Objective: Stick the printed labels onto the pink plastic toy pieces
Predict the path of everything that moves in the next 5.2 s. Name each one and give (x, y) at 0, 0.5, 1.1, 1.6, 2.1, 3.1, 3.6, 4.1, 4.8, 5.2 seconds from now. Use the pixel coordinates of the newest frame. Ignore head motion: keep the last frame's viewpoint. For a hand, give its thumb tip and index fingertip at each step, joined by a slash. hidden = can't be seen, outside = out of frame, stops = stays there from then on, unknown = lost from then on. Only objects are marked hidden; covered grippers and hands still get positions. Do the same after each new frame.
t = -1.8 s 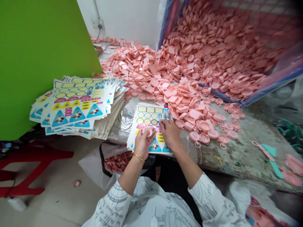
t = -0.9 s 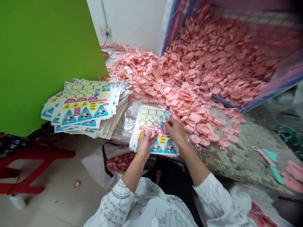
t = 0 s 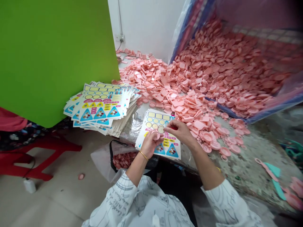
round pink plastic toy with loop: (156, 136) (157, 139) (158, 141) (130, 153) (133, 155) hidden hidden hidden hidden hidden
printed sticker sheet: (159, 131) (159, 131) (159, 131) (159, 131) (160, 134) (131, 92) outside stops
square pink plastic toy piece: hidden hidden hidden hidden hidden hidden hidden hidden (182, 127) (151, 148)
small red hand tool: (171, 126) (171, 135) (169, 138) (175, 146) (183, 145) hidden hidden (180, 128) hidden hidden
round silver sticker: (161, 129) (158, 138) (159, 141) (130, 153) (133, 155) hidden hidden hidden hidden hidden
left hand: (159, 132)/(159, 133) (151, 130)/(160, 133) (161, 137)/(160, 138) (137, 149)/(135, 149) (133, 150)/(134, 150) (121, 155)/(120, 152) (124, 147)/(122, 144) (90, 163)/(91, 162) (120, 158)/(120, 156) (137, 154)/(135, 147)
right hand: (164, 127)/(168, 129) (162, 136)/(166, 137) (161, 138)/(165, 140) (169, 145)/(171, 147) (173, 144)/(180, 145) (156, 101)/(157, 105) (171, 122)/(175, 120) (177, 127)/(180, 125) (186, 127)/(184, 130) (158, 144)/(160, 147)

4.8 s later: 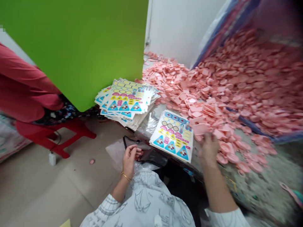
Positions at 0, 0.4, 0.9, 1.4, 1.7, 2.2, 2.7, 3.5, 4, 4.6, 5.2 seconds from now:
square pink plastic toy piece: (201, 131) (167, 144) (162, 152) (168, 126) (168, 127) (168, 127) (169, 127) (171, 129) (170, 132) (169, 133) (138, 140)
small red hand tool: hidden hidden hidden hidden hidden hidden hidden (186, 131) (183, 134) (182, 135) (193, 147)
blue heart sticker: (169, 115) (169, 115) (169, 115) (169, 115) (169, 115) (169, 115) (169, 115) (174, 125) (171, 128) (170, 129) (137, 137)
left hand: (137, 148)/(136, 146) (155, 146)/(153, 140) (167, 147)/(166, 147) (171, 122)/(169, 120) (170, 124)/(170, 122) (171, 124)/(170, 122) (172, 124)/(170, 122) (164, 118)/(173, 122) (163, 119)/(173, 125) (166, 120)/(172, 126) (144, 137)/(140, 136)
right hand: (206, 131)/(202, 134) (175, 142)/(175, 145) (170, 135)/(168, 138) (177, 115)/(175, 115) (176, 116)/(175, 116) (175, 115)/(175, 117) (173, 115)/(174, 118) (178, 127)/(181, 132) (175, 130)/(178, 135) (175, 131)/(177, 135) (186, 143)/(188, 144)

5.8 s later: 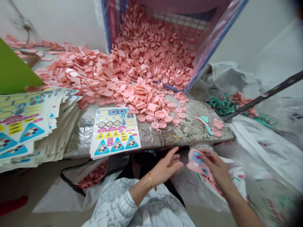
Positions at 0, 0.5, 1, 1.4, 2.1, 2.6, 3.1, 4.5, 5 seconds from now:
square pink plastic toy piece: hidden hidden (141, 144) (120, 145) (114, 130) (113, 129) (113, 129) (114, 142) (134, 154)
small red hand tool: hidden hidden hidden hidden hidden hidden hidden (130, 132) (170, 156)
blue heart sticker: (114, 112) (114, 112) (114, 112) (114, 112) (114, 112) (112, 115) (110, 106) (112, 137) (133, 150)
left hand: (178, 159)/(176, 146) (132, 113)/(136, 112) (139, 154)/(138, 150) (123, 141)/(124, 136) (115, 129)/(114, 125) (114, 128)/(113, 125) (113, 127)/(113, 124) (109, 133)/(113, 134) (141, 146)/(138, 146)
right hand: (201, 156)/(199, 154) (208, 164)/(206, 162) (142, 138)/(140, 135) (121, 129)/(120, 130) (121, 113)/(120, 114) (116, 114)/(122, 115) (114, 106)/(123, 110) (119, 134)/(127, 136) (163, 155)/(165, 157)

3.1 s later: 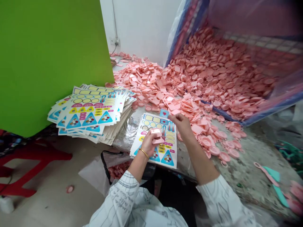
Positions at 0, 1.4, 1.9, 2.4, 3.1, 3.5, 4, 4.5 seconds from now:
square pink plastic toy piece: (157, 136) (159, 150) (172, 171) hidden hidden hidden hidden hidden
square pink plastic toy piece: hidden hidden hidden hidden hidden (163, 142) (160, 130) (159, 132)
small red hand tool: hidden (174, 146) (220, 200) (250, 200) (206, 129) hidden hidden hidden
blue heart sticker: (164, 114) (159, 145) (174, 167) hidden hidden hidden hidden hidden
left hand: (159, 134)/(158, 130) (159, 140)/(158, 141) (183, 166)/(178, 164) (229, 199)/(229, 198) (186, 173)/(180, 155) (173, 146)/(167, 134) (163, 128)/(161, 126) (162, 130)/(159, 127)
right hand: (169, 115)/(172, 121) (164, 144)/(170, 148) (210, 192)/(211, 197) (237, 191)/(231, 185) (201, 128)/(201, 126) (167, 139)/(164, 139) (171, 123)/(170, 123) (171, 124)/(169, 123)

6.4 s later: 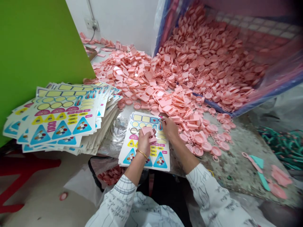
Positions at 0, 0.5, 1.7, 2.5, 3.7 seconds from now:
square pink plastic toy piece: (149, 134) (149, 134) (149, 134) (149, 134) (152, 144)
blue heart sticker: (154, 120) (154, 120) (154, 120) (155, 120) (151, 140)
left hand: (152, 133)/(148, 129) (152, 133)/(148, 130) (152, 133)/(148, 129) (153, 133)/(148, 128) (140, 134)/(153, 134)
right hand: (163, 121)/(161, 120) (164, 122)/(160, 122) (164, 124)/(161, 123) (156, 117)/(162, 121) (158, 142)/(163, 146)

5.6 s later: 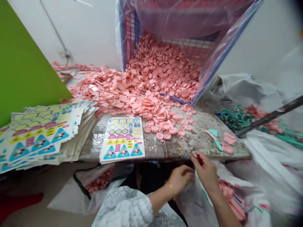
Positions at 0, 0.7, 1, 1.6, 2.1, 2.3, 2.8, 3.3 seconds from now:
round pink plastic toy with loop: hidden (145, 128) (139, 148) (134, 169) (107, 148) (108, 145) stops
small red hand tool: (197, 158) (169, 169) (158, 169) (143, 165) hidden hidden hidden hidden
round silver sticker: hidden hidden (121, 133) (121, 133) (121, 133) (121, 133) (118, 135) (112, 135)
left hand: (183, 167)/(187, 166) (146, 133)/(145, 135) (135, 149)/(140, 146) (130, 168)/(133, 164) (110, 143)/(108, 145) (111, 141)/(109, 142) stops
right hand: (191, 156)/(191, 153) (163, 167)/(162, 166) (153, 168)/(153, 166) (136, 165)/(137, 161) (121, 136)/(120, 135) (118, 133)/(118, 133) (118, 135)/(118, 135) (114, 132)/(118, 134)

